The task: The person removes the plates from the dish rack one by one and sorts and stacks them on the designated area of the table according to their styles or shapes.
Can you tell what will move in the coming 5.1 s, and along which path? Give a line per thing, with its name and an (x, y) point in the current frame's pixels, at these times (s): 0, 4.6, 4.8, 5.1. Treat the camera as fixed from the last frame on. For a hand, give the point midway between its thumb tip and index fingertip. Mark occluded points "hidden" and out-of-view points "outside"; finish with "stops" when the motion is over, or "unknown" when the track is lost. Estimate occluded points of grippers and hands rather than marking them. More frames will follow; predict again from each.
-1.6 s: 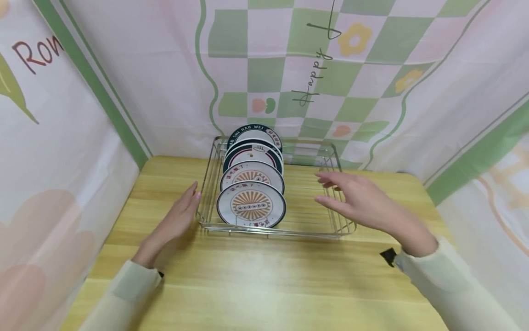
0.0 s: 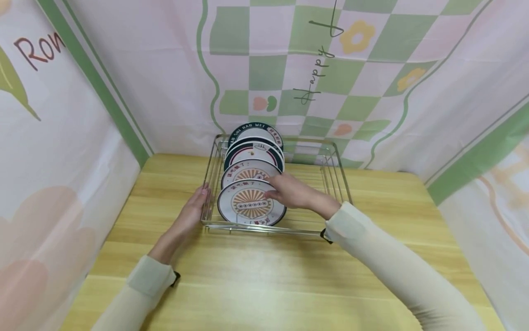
white plate with orange sunburst: (251, 203) hidden (391, 199) (389, 198)

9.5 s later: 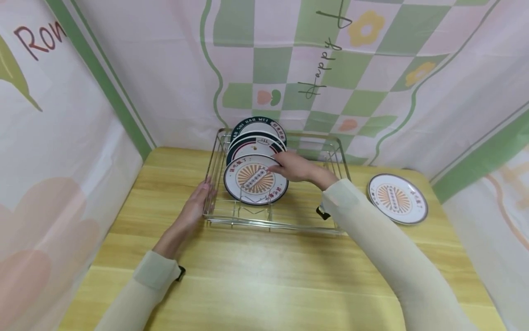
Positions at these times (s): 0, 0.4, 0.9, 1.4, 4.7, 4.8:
white plate with orange sunburst: (256, 179) (259, 175) (271, 162) (297, 146) (406, 199) (405, 198)
right hand: (281, 170) (284, 165) (297, 156) (328, 144) (430, 216) (430, 217)

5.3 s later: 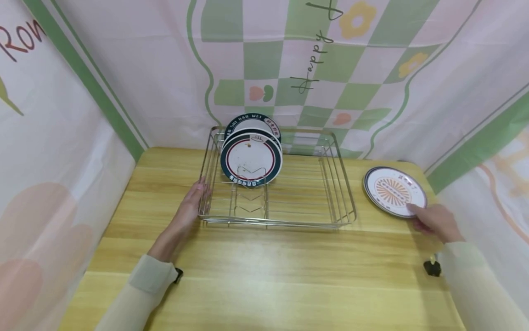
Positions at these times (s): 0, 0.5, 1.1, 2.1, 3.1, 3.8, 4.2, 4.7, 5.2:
right hand: (422, 215) (421, 214) (433, 209) (338, 133) (283, 149) stops

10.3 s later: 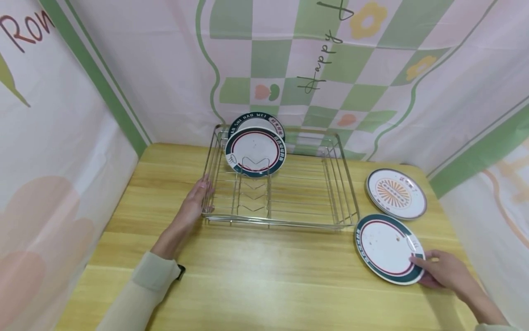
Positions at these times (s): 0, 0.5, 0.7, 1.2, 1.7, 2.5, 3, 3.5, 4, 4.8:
green-rimmed plate with red ring: (255, 153) (255, 153) (255, 153) (255, 153) (255, 153) (255, 153) (256, 152) (256, 153) (255, 153) (268, 137)
right hand: (425, 260) (447, 243) (451, 225) (414, 175) (342, 137) (289, 138) (281, 143) (280, 147) (278, 148) (289, 132)

